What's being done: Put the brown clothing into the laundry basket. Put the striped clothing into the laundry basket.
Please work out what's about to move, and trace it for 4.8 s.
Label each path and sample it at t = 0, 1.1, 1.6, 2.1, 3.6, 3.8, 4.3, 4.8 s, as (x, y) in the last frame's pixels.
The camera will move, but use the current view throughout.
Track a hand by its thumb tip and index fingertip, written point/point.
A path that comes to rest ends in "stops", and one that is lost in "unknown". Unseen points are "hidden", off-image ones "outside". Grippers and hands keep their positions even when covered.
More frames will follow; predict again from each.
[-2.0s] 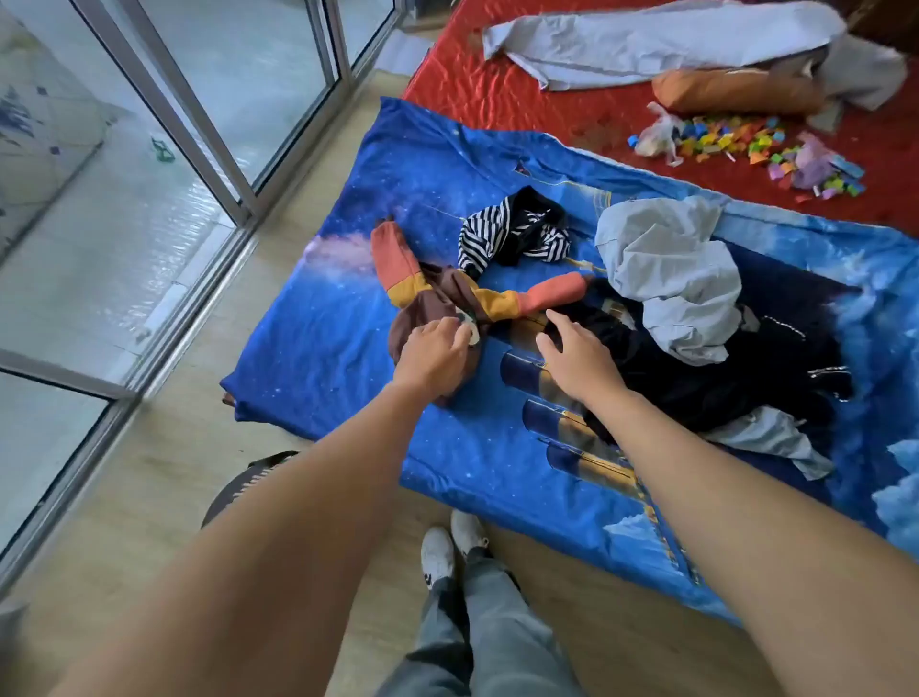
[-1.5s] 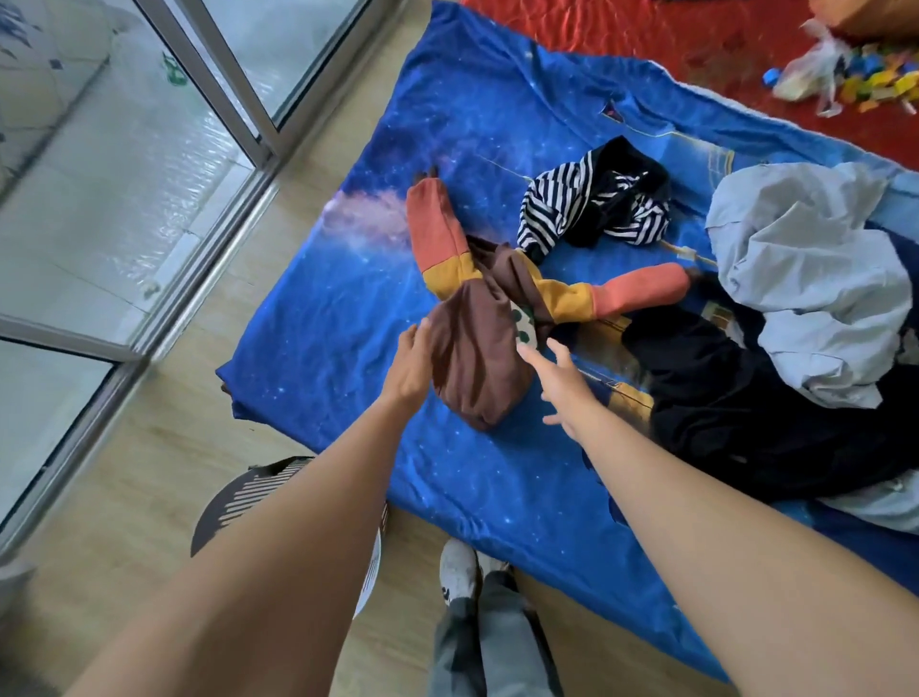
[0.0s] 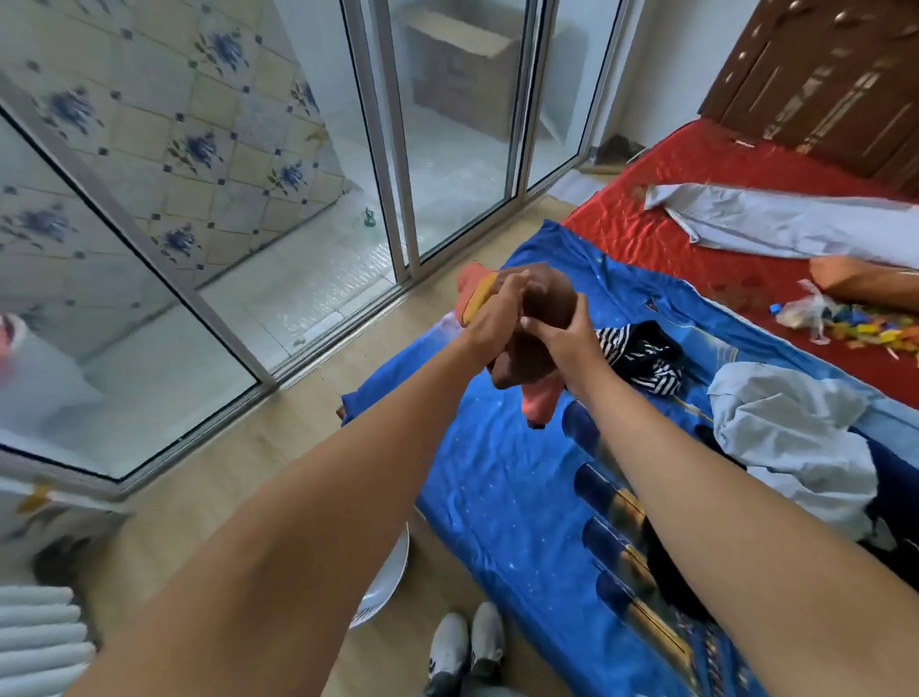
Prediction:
brown top with orange and yellow sleeves: (531, 319) (245, 481) (247, 525) (327, 550) (340, 551) stops
left hand: (528, 276)/(550, 301) (182, 427)/(239, 437) (187, 481)/(228, 494) (296, 540)/(309, 542) (437, 431)/(442, 428) (530, 432)/(532, 427) (623, 456)/(626, 455) (588, 393)/(593, 389)
right hand: (523, 324)/(549, 306) (226, 471)/(247, 434) (220, 519)/(240, 485) (303, 554)/(320, 522) (440, 436)/(439, 427) (533, 439)/(533, 429) (616, 463)/(623, 452) (592, 463)/(597, 452)

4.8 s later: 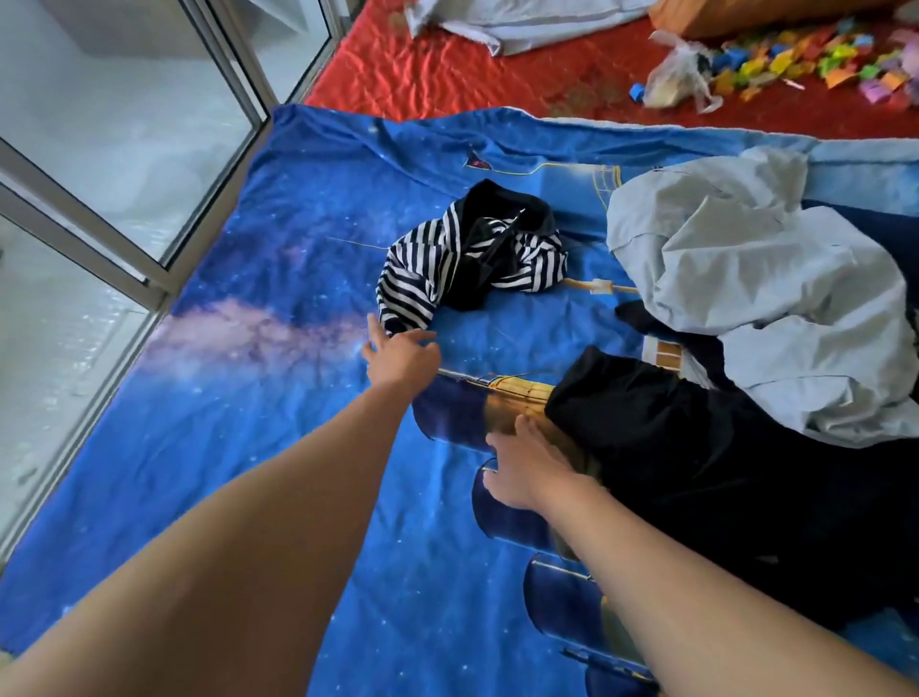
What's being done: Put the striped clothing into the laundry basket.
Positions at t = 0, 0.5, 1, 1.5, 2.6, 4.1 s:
black and white striped garment: (467, 251) (460, 245) (477, 143) (319, 170) hidden hidden
left hand: (426, 349)/(436, 336) (359, 209)/(378, 218) outside unknown
right hand: (487, 469)/(491, 437) (501, 447)/(506, 443) (466, 263)/(475, 240) unknown

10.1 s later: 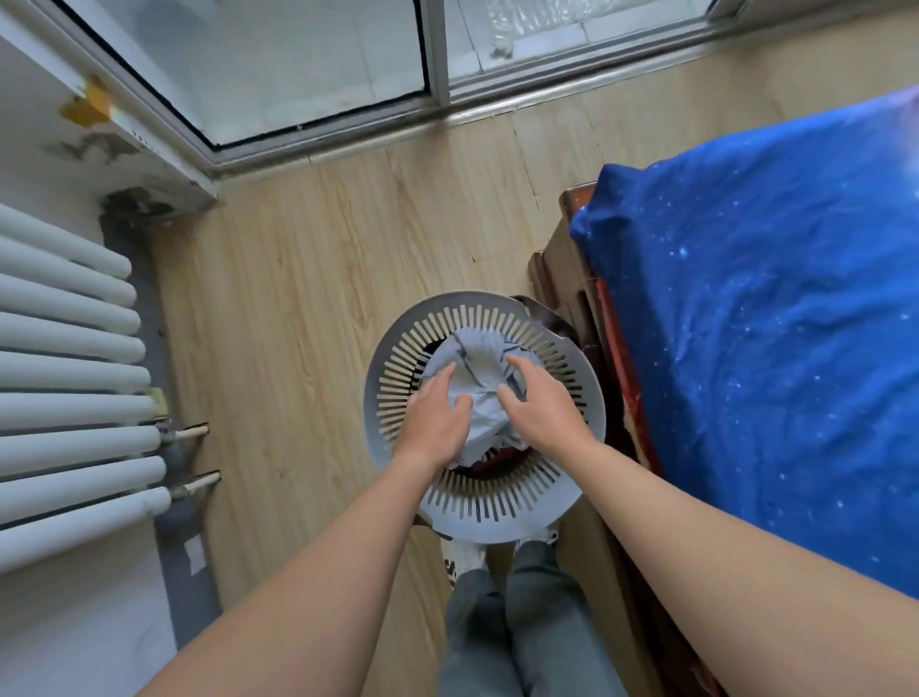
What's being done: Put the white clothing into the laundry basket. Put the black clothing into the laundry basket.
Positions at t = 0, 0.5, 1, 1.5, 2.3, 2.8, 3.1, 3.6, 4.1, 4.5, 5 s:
white shirt: (480, 388) (497, 397) stops
left hand: (463, 391)/(453, 361) (593, 231)/(566, 168) unknown
right hand: (500, 384)/(508, 354) (630, 265)/(642, 196) unknown

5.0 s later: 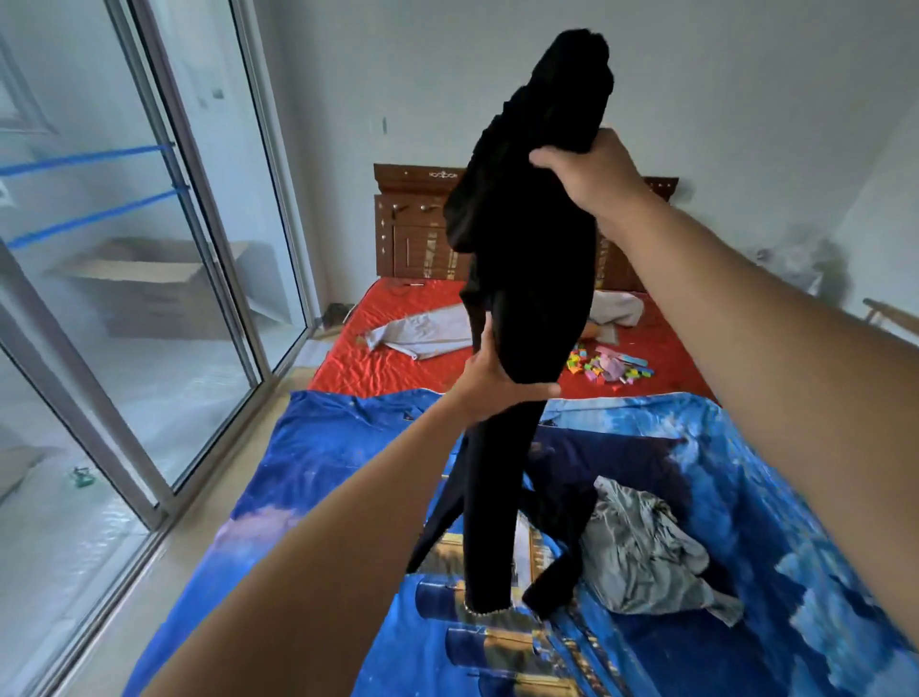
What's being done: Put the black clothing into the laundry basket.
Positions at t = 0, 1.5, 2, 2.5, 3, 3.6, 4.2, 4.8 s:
large black garment with white trim: (528, 280) (175, 474) outside outside outside outside outside outside
left hand: (555, 393)/(493, 316) (90, 408)/(117, 410) outside outside outside outside outside (233, 690)/(217, 648)
right hand: (530, 157)/(537, 154) (149, 438)/(151, 418) outside outside outside outside outside (230, 681)/(222, 641)

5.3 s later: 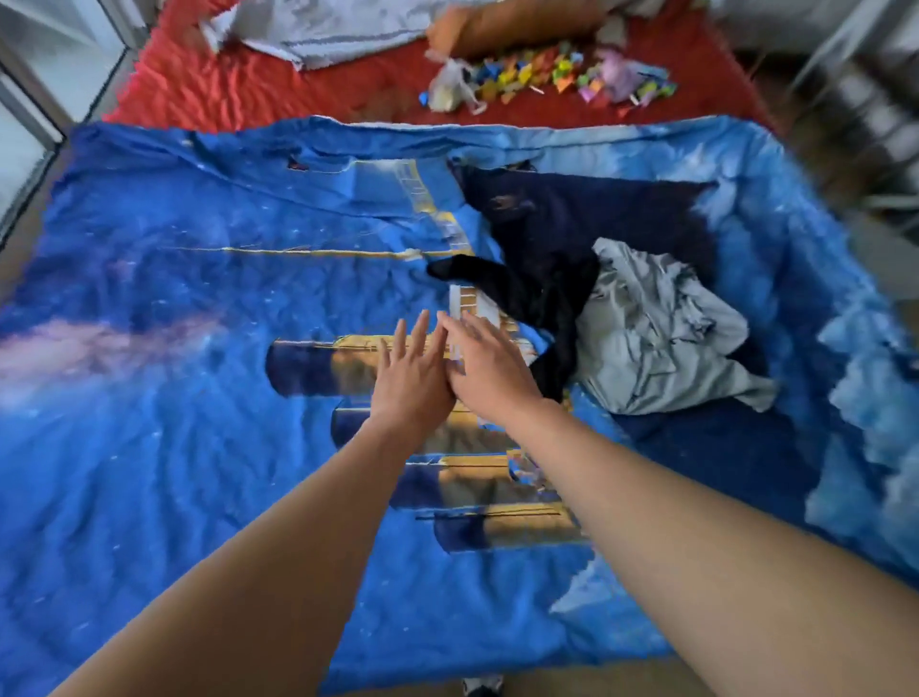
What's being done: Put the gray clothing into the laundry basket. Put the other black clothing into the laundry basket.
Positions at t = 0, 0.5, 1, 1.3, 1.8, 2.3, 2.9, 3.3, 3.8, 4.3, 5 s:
gray garment: (661, 333) (661, 333) (670, 324) (671, 276) (712, 117) (580, 180) (17, 328) outside outside outside outside
left hand: (447, 375)/(440, 316) (570, 400)/(556, 361) (581, 407)/(572, 377) (622, 363)/(596, 321) (702, 197)/(673, 187) (544, 157)/(582, 160) outside/(22, 304) outside outside outside outside
right hand: (447, 363)/(446, 314) (607, 387)/(606, 359) (657, 340)/(646, 351) (736, 246)/(711, 251) outside/(816, 11) (628, 139)/(644, 133) outside/(26, 265) outside outside outside outside

